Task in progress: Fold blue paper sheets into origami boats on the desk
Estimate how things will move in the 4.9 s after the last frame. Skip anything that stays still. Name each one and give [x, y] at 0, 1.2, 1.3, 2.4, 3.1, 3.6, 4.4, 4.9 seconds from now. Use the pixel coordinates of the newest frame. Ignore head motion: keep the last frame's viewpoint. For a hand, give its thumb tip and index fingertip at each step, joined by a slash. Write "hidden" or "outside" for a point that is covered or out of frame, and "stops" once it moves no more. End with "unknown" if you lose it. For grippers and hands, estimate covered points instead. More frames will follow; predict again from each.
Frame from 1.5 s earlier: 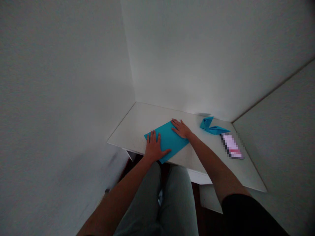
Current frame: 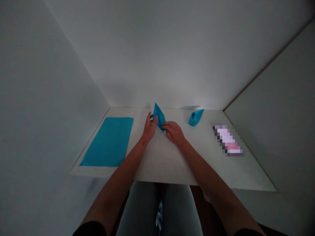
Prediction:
blue origami paper: [159, 117] [167, 134] [169, 129] [168, 120] [168, 121] [162, 121] [170, 127] [167, 121]
left hand: [156, 116]/[151, 111] [166, 123]/[168, 120] [168, 127]/[168, 117] [161, 121]/[164, 122] [165, 124]/[164, 117] [158, 115]/[158, 119] [169, 125]/[167, 118] [161, 118]/[163, 116]
right hand: [165, 130]/[159, 130] [166, 123]/[167, 125] [169, 121]/[169, 124] [173, 120]/[173, 123] [171, 123]/[173, 128] [167, 126]/[164, 122] [169, 120]/[170, 120] [177, 119]/[177, 123]

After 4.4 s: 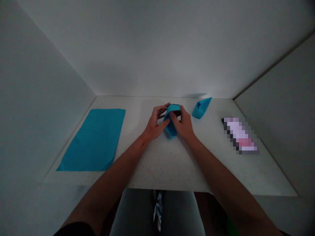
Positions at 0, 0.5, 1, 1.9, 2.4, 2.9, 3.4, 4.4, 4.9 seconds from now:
blue origami paper: [171, 121] [167, 113] [174, 118] [172, 106] [168, 104] [110, 113] [95, 142] [99, 136] [97, 138]
blue origami paper: [201, 108] [201, 108] [201, 108] [201, 108] [201, 108] [201, 108] [201, 108] [204, 106] [159, 112]
left hand: [170, 119]/[168, 110] [159, 109]/[161, 106] [157, 107]/[158, 110] [142, 101]/[144, 103] [138, 99]/[139, 108] [87, 136]/[86, 136] [91, 167]/[66, 174] [113, 150]/[97, 137] [157, 104]/[155, 102]
right hand: [169, 112]/[171, 111] [180, 109]/[180, 115] [198, 99]/[193, 105] [204, 97]/[196, 97] [198, 98]/[197, 108] [183, 106]/[182, 113] [170, 118]/[170, 122] [190, 112]/[195, 110] [165, 127]/[161, 127]

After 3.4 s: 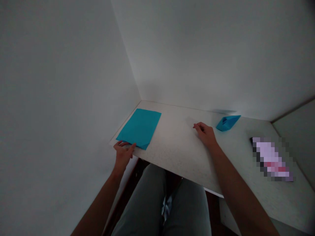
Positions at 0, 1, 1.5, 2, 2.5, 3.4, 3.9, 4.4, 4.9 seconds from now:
blue origami paper: [227, 123] [230, 121] [189, 116] [192, 122] [196, 120] [199, 117] [203, 119] [197, 117] [193, 116]
left hand: [134, 143]/[122, 142] [147, 138]/[138, 127] [186, 112]/[183, 111] [190, 116]/[191, 119] [199, 133]/[199, 116] [194, 124]/[199, 117] [198, 127]/[200, 118] [191, 119]/[194, 120] [185, 113]/[188, 118]
right hand: [194, 124]/[194, 129] [215, 124]/[220, 124] [189, 130]/[185, 130] [192, 124]/[194, 124] [199, 121]/[199, 125] [207, 118]/[212, 123] [210, 116]/[212, 113] [196, 123]/[202, 110] [189, 128]/[195, 118]

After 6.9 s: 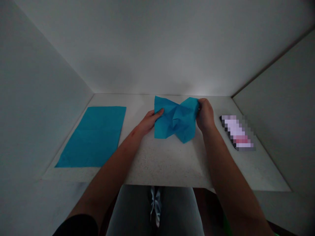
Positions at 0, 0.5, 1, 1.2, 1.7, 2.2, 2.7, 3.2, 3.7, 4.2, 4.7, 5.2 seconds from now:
blue origami paper: [176, 119] [171, 111] [173, 105] [174, 105] [173, 104] [171, 133] [169, 135] [169, 134] [171, 132] [165, 146] [107, 131] [100, 134]
left hand: [165, 108]/[166, 112] [159, 103]/[163, 106] [149, 100]/[150, 103] [149, 99]/[149, 104] [144, 98]/[145, 107] [151, 104]/[150, 102] [178, 135]/[177, 121] [172, 162]/[162, 128] [170, 147]/[159, 130] [151, 140]/[144, 131] [87, 134]/[83, 129] [97, 140]/[85, 132]

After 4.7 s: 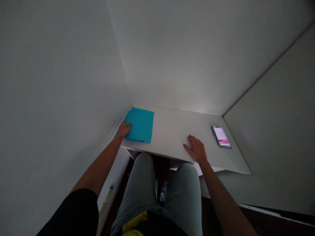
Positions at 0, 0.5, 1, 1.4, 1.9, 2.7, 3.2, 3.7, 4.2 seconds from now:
blue origami paper: [139, 125] [135, 125] [142, 129] [138, 130] [139, 130] [172, 135] [174, 142] [178, 148] [178, 142]
left hand: [130, 123]/[127, 121] [134, 128]/[127, 123] [140, 131]/[132, 126] [136, 132]/[124, 126] [133, 131]/[125, 121] [162, 139]/[160, 131] [165, 139]/[164, 136] [167, 140]/[165, 136] [171, 132]/[168, 125]
right hand: [185, 144]/[187, 137] [185, 144]/[188, 137] [185, 144]/[188, 138] [186, 145]/[187, 138] [186, 145]/[187, 138] [189, 143]/[189, 135] [185, 145]/[184, 141] [194, 144]/[194, 142] [190, 133]/[191, 134]

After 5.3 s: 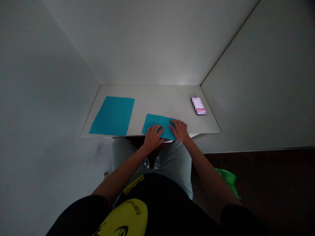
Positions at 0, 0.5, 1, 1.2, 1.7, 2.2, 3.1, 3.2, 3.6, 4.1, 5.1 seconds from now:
blue origami paper: [159, 126] [152, 114] [155, 124] [156, 123] [160, 122] [156, 124] stops
left hand: [164, 137]/[165, 129] [154, 117]/[150, 113] [146, 119]/[140, 111] [146, 119]/[145, 115] [154, 130]/[155, 120] [156, 131]/[156, 119] [150, 131]/[152, 127] [149, 129]/[153, 126] [150, 128]/[151, 122] [154, 134]/[156, 125] [146, 121]/[142, 120]
right hand: [171, 125]/[170, 120] [168, 120]/[169, 112] [161, 128]/[163, 117] [162, 124]/[170, 111] [163, 123]/[170, 112] [161, 130]/[158, 124] [161, 132]/[159, 127] [161, 130]/[159, 127] [163, 126]/[160, 121] [156, 134]/[155, 125] [167, 122]/[169, 122]

